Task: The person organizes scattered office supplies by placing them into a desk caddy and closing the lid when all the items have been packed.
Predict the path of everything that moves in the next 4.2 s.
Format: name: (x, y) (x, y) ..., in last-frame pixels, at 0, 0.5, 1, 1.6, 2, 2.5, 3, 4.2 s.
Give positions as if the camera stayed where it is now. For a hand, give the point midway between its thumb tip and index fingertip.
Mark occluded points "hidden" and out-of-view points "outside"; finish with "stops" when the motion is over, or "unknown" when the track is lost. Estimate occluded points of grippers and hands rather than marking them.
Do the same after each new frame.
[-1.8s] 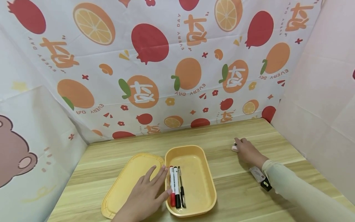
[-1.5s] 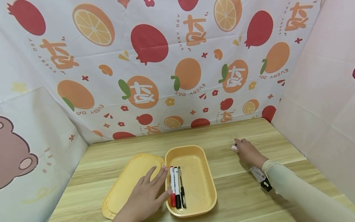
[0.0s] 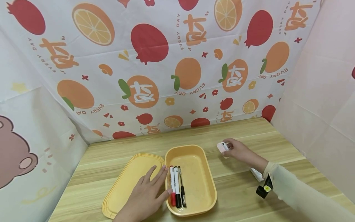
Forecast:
small pink stapler: (223, 148) (210, 151) (194, 163) (183, 173) (184, 173) (186, 171) (185, 172) (186, 174)
right hand: (213, 148) (200, 150) (184, 163) (173, 177) (174, 176) (174, 169) (174, 169) (202, 159)

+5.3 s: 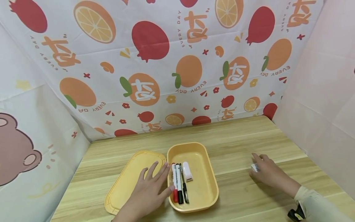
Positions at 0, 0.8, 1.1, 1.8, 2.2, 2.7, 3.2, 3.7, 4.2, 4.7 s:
small white staple box: (256, 168) (256, 169) (256, 168) (252, 165) (243, 161) (223, 161) (205, 161) (193, 159) (193, 163) (194, 166)
right hand: (242, 164) (247, 168) (247, 168) (241, 166) (232, 163) (212, 162) (193, 163) (184, 159) (185, 170) (185, 172)

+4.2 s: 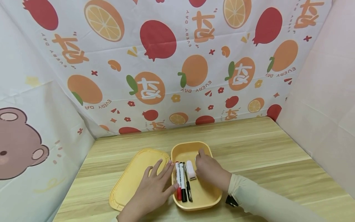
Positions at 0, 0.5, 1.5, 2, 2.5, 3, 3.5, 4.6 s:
yellow plastic lid: (139, 180) (139, 180) (139, 180) (139, 180) (139, 180) (138, 184) (135, 186) (132, 183)
left hand: (166, 175) (167, 174) (134, 166) (122, 152) (125, 151) (126, 157) (122, 160) (112, 162)
right hand: (189, 168) (189, 170) (151, 174) (142, 204) (145, 205) (146, 198) (145, 196) (143, 196)

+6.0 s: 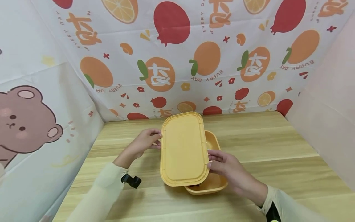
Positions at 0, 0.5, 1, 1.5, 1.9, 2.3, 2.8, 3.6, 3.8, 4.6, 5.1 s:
yellow plastic lid: (184, 149) (203, 141) (207, 143) (212, 143) (214, 143) (214, 142) (214, 142) (212, 138) (211, 137) (208, 138) (207, 136)
left hand: (153, 135) (171, 127) (178, 128) (183, 131) (193, 123) (204, 119) (207, 119) (208, 122) (208, 122) (197, 122) (197, 119)
right hand: (198, 159) (215, 150) (219, 151) (221, 148) (219, 147) (216, 147) (210, 151) (207, 151) (206, 151) (212, 142) (203, 148)

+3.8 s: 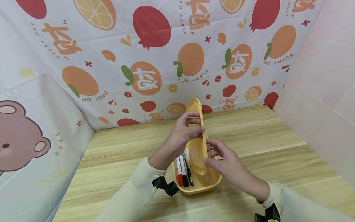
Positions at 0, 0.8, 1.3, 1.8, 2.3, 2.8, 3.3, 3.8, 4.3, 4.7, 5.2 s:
yellow plastic lid: (197, 137) (193, 138) (194, 136) (191, 138) (190, 137) (192, 148) (193, 155) (194, 157) (194, 160) stops
left hand: (194, 122) (183, 123) (181, 120) (174, 120) (157, 126) (157, 139) (160, 148) (162, 151) (162, 152) (162, 152) (164, 146)
right hand: (195, 151) (201, 142) (193, 148) (196, 149) (208, 145) (207, 156) (208, 162) (208, 164) (208, 166) (208, 169) (205, 153)

